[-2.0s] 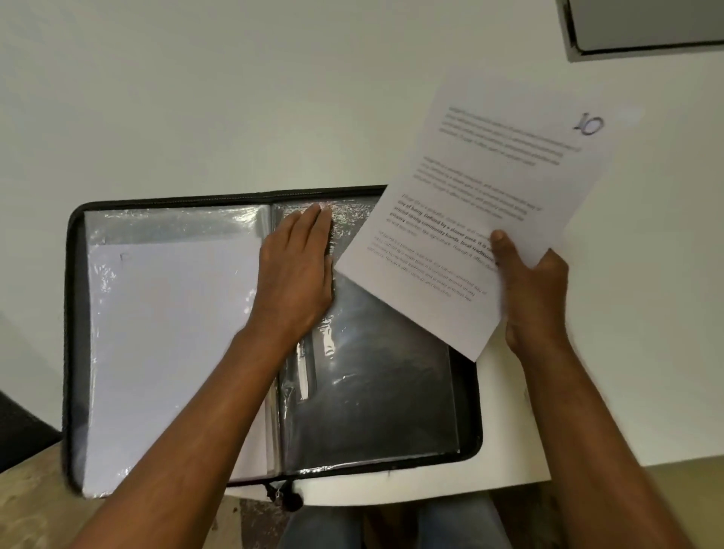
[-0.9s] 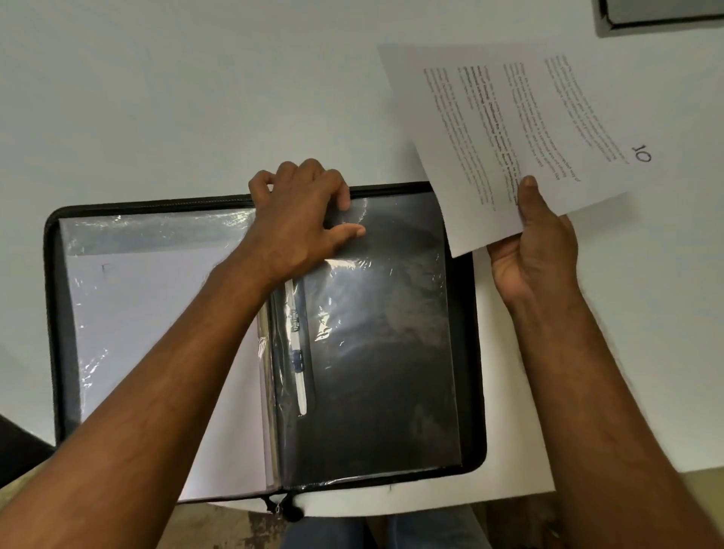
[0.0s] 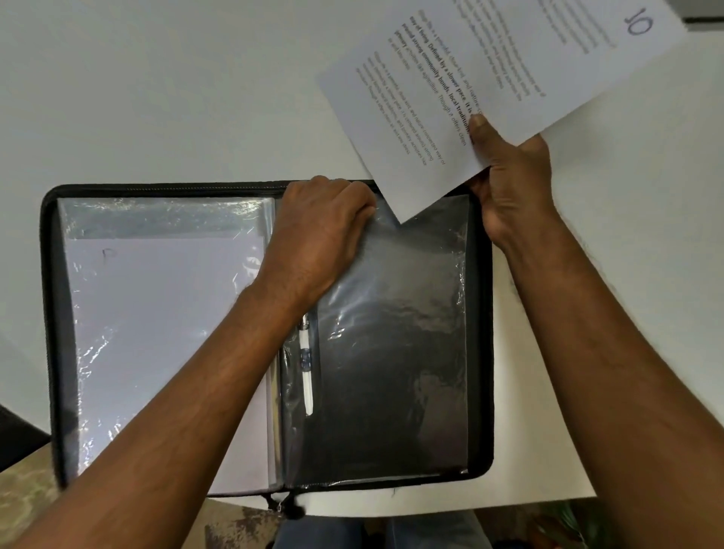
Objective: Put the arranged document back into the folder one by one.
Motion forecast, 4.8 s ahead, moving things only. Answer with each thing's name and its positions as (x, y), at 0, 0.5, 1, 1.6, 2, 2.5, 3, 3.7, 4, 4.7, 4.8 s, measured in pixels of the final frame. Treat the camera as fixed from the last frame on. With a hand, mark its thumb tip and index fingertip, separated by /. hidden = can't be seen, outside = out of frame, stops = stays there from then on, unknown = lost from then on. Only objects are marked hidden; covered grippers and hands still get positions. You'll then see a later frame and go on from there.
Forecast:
printed sheet numbered 10: (486, 62) (423, 76) (410, 91) (403, 99) (409, 97) (401, 97) (386, 129) (376, 202) (376, 235) (383, 288) (383, 295)
left hand: (366, 204)/(367, 209) (367, 194)/(368, 197) (332, 185)/(331, 196) (282, 146)/(281, 165) (299, 169)/(293, 181) (305, 178)/(294, 189) (313, 167)/(294, 189) (311, 165)/(293, 184) (307, 160)/(295, 175) (309, 181)/(289, 194) (315, 188)/(297, 199)
right hand: (466, 127)/(478, 113) (446, 133)/(448, 108) (442, 142)/(440, 120) (444, 147)/(436, 124) (447, 140)/(441, 116) (448, 124)/(443, 105) (436, 127)/(429, 118) (420, 156)/(410, 136) (418, 161)/(409, 146) (400, 170)/(397, 173) (394, 175)/(390, 179)

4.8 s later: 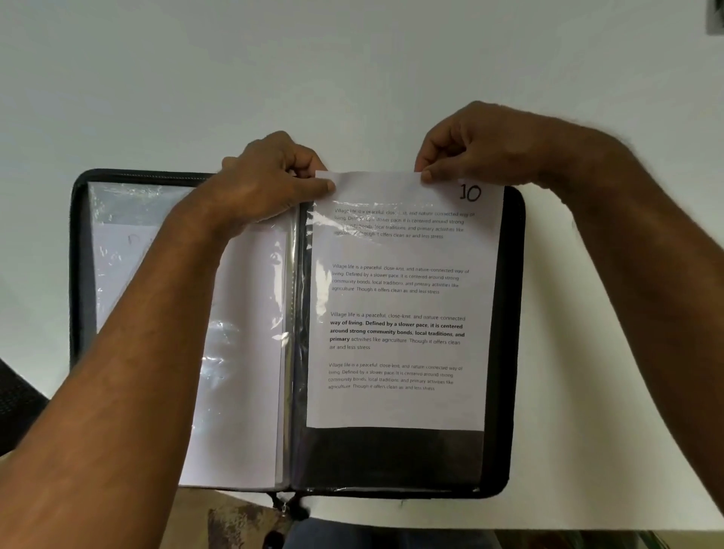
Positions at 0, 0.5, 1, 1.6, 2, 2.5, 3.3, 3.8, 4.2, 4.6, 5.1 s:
printed sheet numbered 10: (403, 300) (398, 322) (392, 354) (399, 346) (399, 346) (399, 346) (399, 346) (399, 346) hidden hidden hidden
navy zip folder with plastic sleeves: (292, 335) (292, 335) (292, 335) (292, 335) (292, 335) (292, 335) (289, 368) (282, 404) (298, 421) (298, 421) (277, 414)
left hand: (342, 185)/(323, 195) (345, 191)/(333, 194) (348, 197)/(334, 190) (337, 218)/(332, 194) (269, 306)/(217, 254) (166, 364)/(81, 347) (100, 403)/(121, 388) (435, 405)/(431, 431) (465, 418)/(454, 397) (379, 411)/(376, 379) (144, 404)/(119, 379)
right hand: (425, 176)/(421, 180) (422, 201)/(422, 204) (425, 221)/(408, 241) (421, 186)/(418, 178) (397, 337)/(433, 277) (415, 397)/(457, 345) (446, 416)/(465, 362) (481, 402)/(485, 353) (484, 414)/(492, 361) (467, 449)/(487, 376) (458, 445)/(487, 376)

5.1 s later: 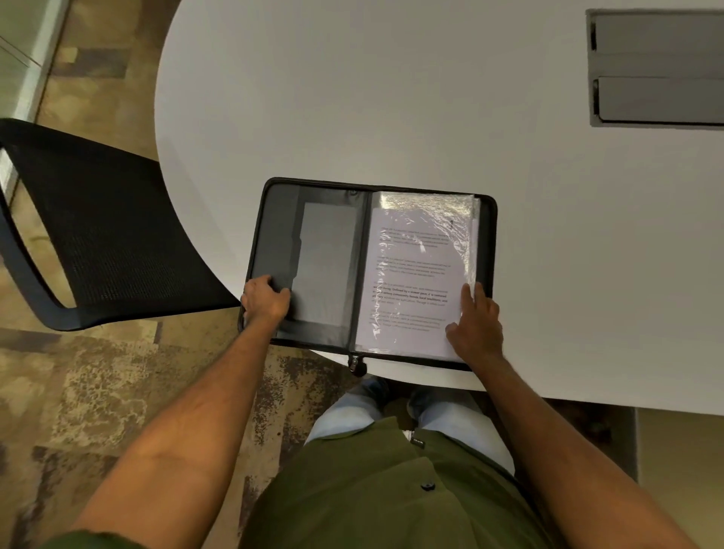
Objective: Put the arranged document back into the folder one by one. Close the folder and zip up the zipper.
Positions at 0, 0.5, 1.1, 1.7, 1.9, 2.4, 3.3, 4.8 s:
navy zip folder with plastic sleeves: (364, 274) (354, 270) (357, 271) (348, 276) (364, 284) (422, 274) (424, 280) (456, 175)
left hand: (284, 290)/(269, 280) (276, 289)/(248, 279) (242, 263)/(238, 273) (246, 234)/(265, 256) (308, 238)/(322, 251) (414, 304)/(413, 294) (374, 302)/(373, 304) (376, 253)/(382, 260)
right hand: (452, 326)/(469, 289) (437, 326)/(461, 289) (434, 328)/(459, 291) (403, 294)/(420, 286) (386, 267)/(386, 272) (481, 277)/(472, 276) (471, 324)/(487, 318) (503, 266)/(507, 253)

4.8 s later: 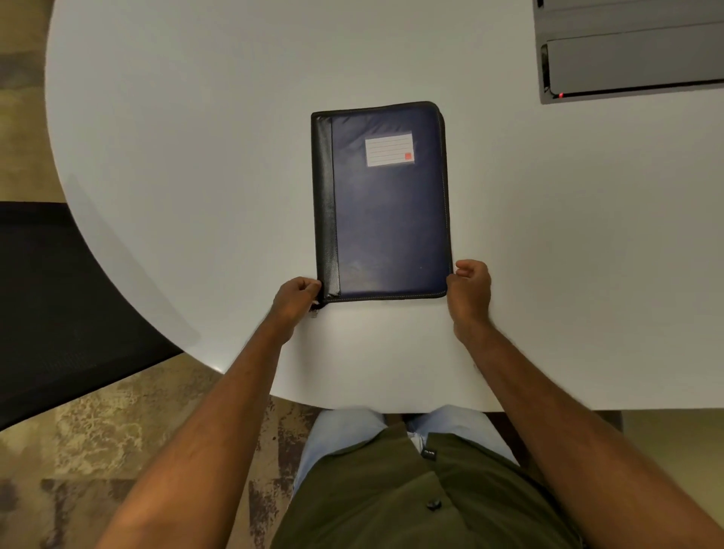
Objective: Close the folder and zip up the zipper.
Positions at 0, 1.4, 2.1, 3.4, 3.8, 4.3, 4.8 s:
left hand: (314, 288)/(321, 295) (306, 316)/(311, 317) (302, 314)/(307, 314) (324, 269)/(300, 248) (354, 237)/(332, 219) stops
right hand: (453, 287)/(457, 271) (317, 319)/(315, 328) (341, 311)/(346, 332) (448, 297)/(447, 296) (449, 296)/(449, 298) (454, 248)/(458, 255) (455, 169)/(460, 177)

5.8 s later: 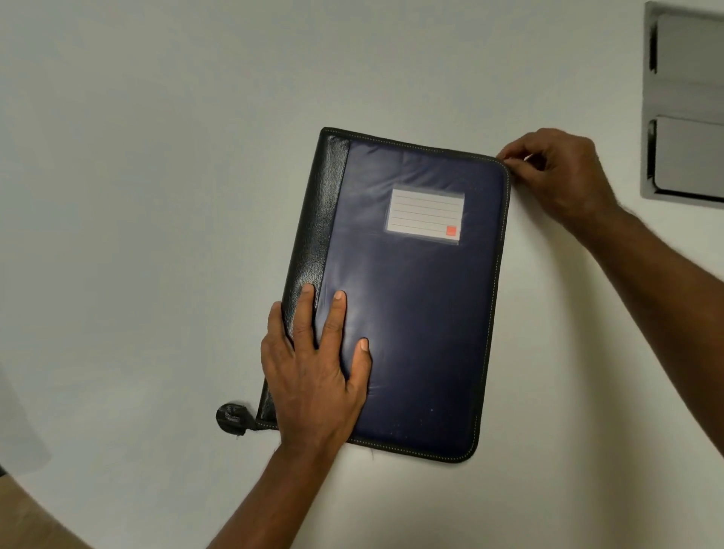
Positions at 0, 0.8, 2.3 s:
left hand: (357, 338)/(327, 295) (364, 268)/(318, 229) (355, 273)/(316, 229)
right hand: (506, 162)/(498, 157) (484, 138)/(475, 138) (375, 160)/(377, 129)

